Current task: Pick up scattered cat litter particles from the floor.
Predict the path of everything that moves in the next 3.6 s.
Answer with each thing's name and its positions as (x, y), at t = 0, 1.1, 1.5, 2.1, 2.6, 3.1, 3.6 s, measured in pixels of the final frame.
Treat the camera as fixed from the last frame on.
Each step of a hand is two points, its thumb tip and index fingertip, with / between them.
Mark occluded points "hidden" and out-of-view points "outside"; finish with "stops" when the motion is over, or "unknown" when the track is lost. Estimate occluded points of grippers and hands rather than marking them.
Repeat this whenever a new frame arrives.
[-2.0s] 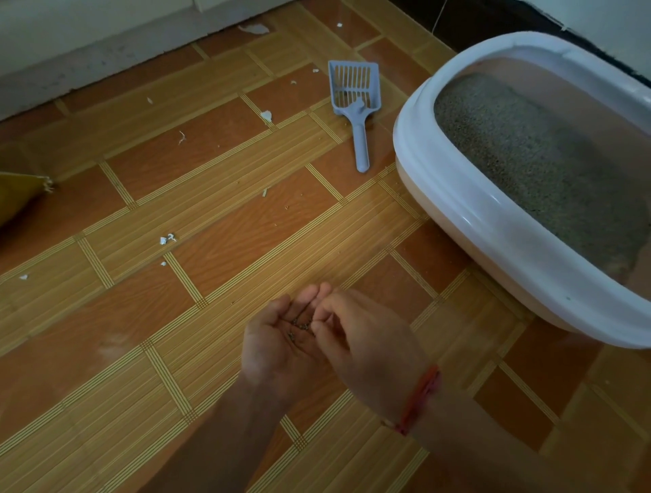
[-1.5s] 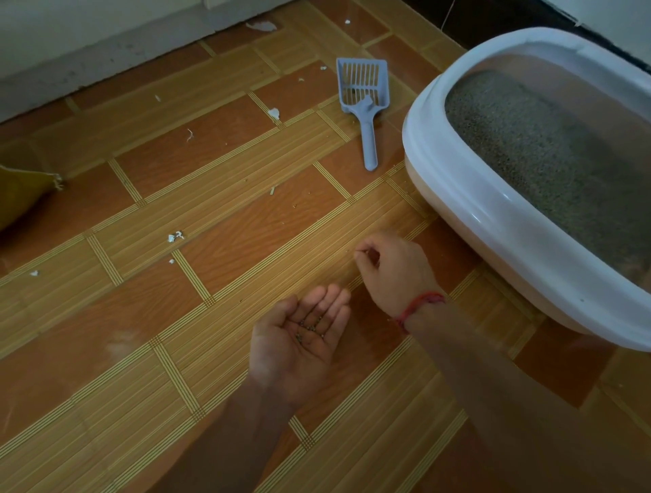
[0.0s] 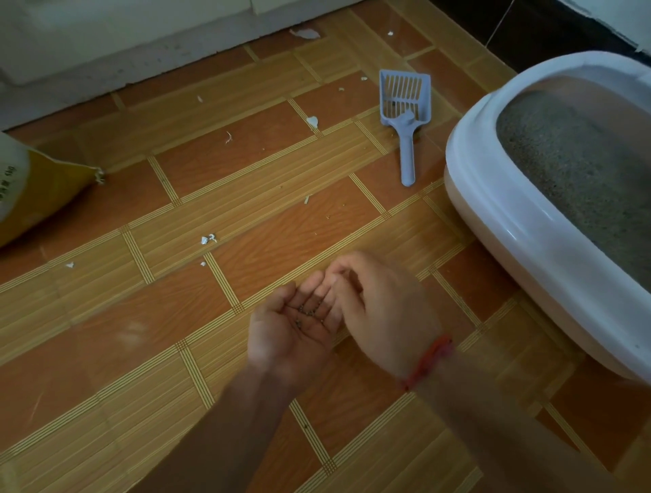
right hand: (334, 274)/(327, 273) (343, 195)/(349, 200) (346, 198)/(354, 203) (315, 299)/(311, 298) (340, 206)/(337, 207) (321, 210)/(324, 217) (330, 210)/(331, 217)

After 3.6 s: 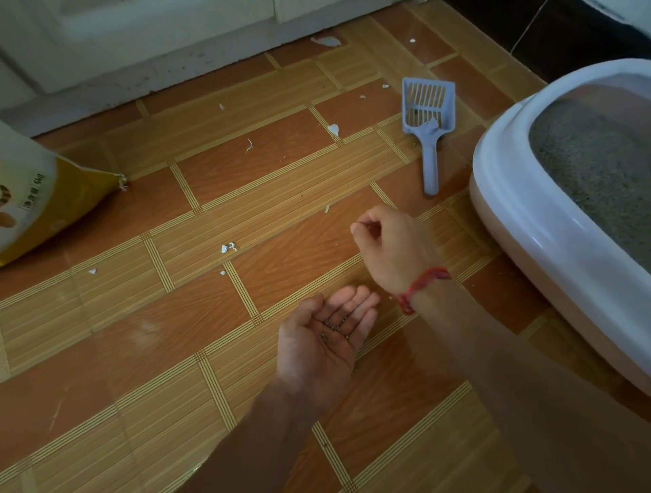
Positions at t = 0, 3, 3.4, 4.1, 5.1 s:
small pile of cat litter granules: (333, 331) (336, 330) (335, 330) hidden (410, 397)
left hand: (327, 296)/(367, 293) (332, 296)/(366, 301) (331, 296)/(368, 300) (367, 370)/(394, 388) (415, 355)/(449, 363)

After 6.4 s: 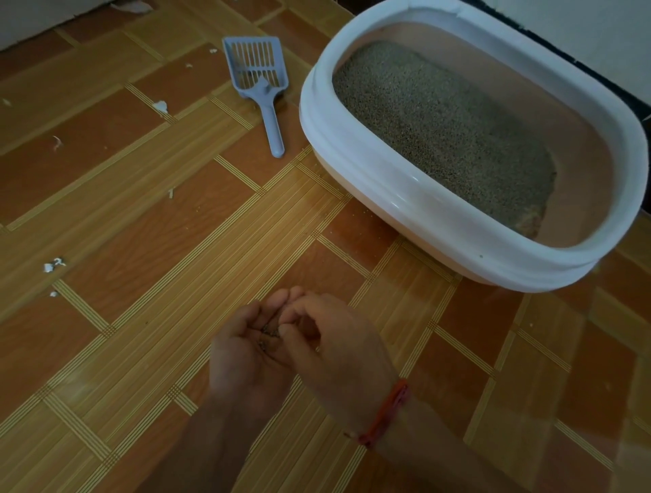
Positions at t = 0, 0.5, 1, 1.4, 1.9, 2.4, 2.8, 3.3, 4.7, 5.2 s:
small pile of cat litter granules: (267, 336) (271, 340) (271, 339) (269, 338) (268, 339) (269, 340) (269, 340) (268, 340) (252, 364) (260, 379)
left hand: (264, 300)/(294, 295) (268, 301)/(301, 299) (266, 300)/(299, 299) (264, 302)/(298, 299) (265, 302)/(299, 299) (266, 304)/(298, 300) (265, 304)/(298, 303) (266, 305)/(298, 309) (251, 321)/(286, 317) (257, 339)/(289, 332)
right hand: (282, 323)/(281, 325) (334, 231)/(331, 232) (334, 225)/(332, 234) (300, 290)/(301, 299) (308, 264)/(309, 268) (305, 229)/(303, 235) (303, 225)/(308, 232) (285, 303)/(282, 305) (376, 246)/(376, 252) (356, 371)/(358, 389)

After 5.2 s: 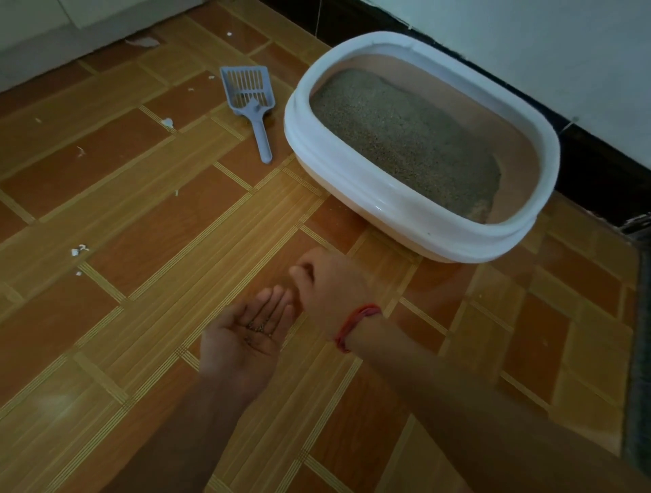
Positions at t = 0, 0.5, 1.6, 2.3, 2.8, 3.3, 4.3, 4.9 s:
small pile of cat litter granules: (253, 332) hidden (239, 326) (238, 327) (241, 332) (243, 349) (249, 342) (245, 340)
left hand: (251, 303)/(276, 294) (245, 305)/(272, 300) (238, 293)/(265, 287) (237, 295)/(264, 289) (238, 301)/(265, 293) (248, 317)/(257, 330) (251, 307)/(277, 304) (247, 307)/(272, 300)
right hand: (331, 324)/(330, 331) (281, 335)/(282, 389) (351, 221)/(346, 225) (337, 219)/(332, 226) (291, 239)/(293, 249) (253, 319)/(259, 323) (351, 246)/(350, 247) (347, 242)/(345, 250)

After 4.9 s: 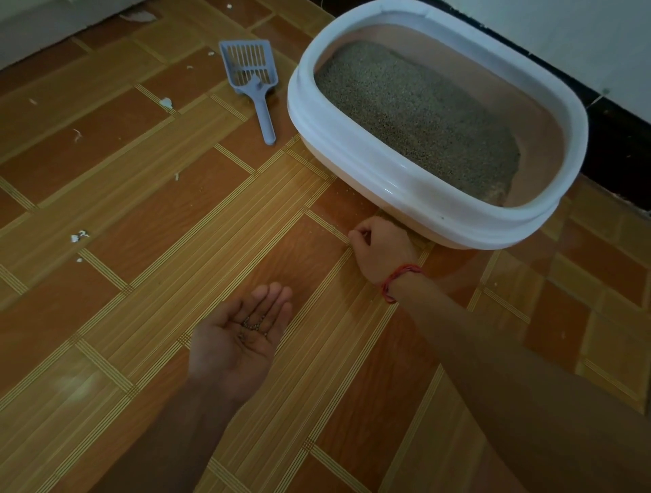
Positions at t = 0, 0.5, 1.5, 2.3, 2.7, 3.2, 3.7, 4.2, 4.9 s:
small pile of cat litter granules: (248, 329) (267, 343) (255, 347) (256, 353) (253, 348) (250, 347) (250, 344) stops
left hand: (250, 295)/(276, 288) (274, 309)/(295, 312) (261, 308)/(287, 308) (260, 312)/(287, 315) (257, 310)/(284, 311) (253, 307)/(280, 308) (253, 307)/(278, 304) (249, 308)/(278, 304) (250, 302)/(276, 301)
right hand: (354, 228)/(352, 235) (278, 306)/(276, 315) (373, 295)/(372, 296) (287, 319)/(289, 325) (288, 311)/(287, 314) (337, 274)/(335, 277) (339, 271)/(338, 283) (266, 322)/(267, 325) (348, 247)/(344, 249)

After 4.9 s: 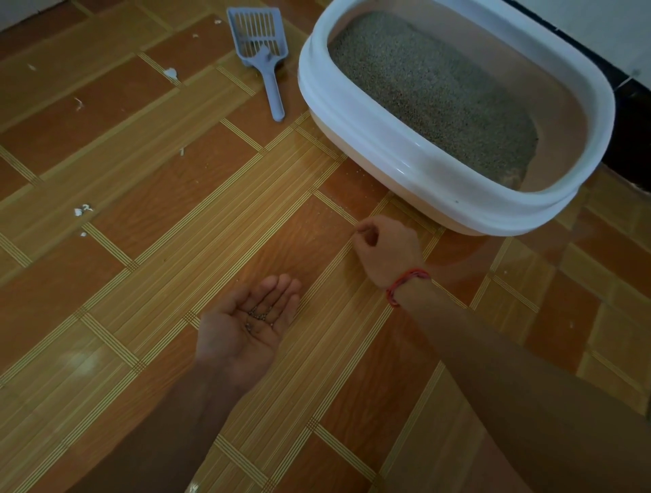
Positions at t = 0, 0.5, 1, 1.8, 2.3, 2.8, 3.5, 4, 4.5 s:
small pile of cat litter granules: (255, 320) (252, 320) (254, 315) (253, 315) (248, 312) stops
left hand: (257, 282)/(284, 282) (255, 283)/(282, 282) (257, 280)/(283, 278) (254, 278)/(280, 277) (250, 277)/(277, 274) stops
right hand: (357, 230)/(353, 231) (360, 221)/(355, 228) (311, 239)/(311, 249) (321, 223)/(320, 227) (321, 206)/(321, 212) (321, 208)/(322, 216) (263, 278)/(269, 280) (334, 205)/(336, 207) (332, 204)/(332, 212)

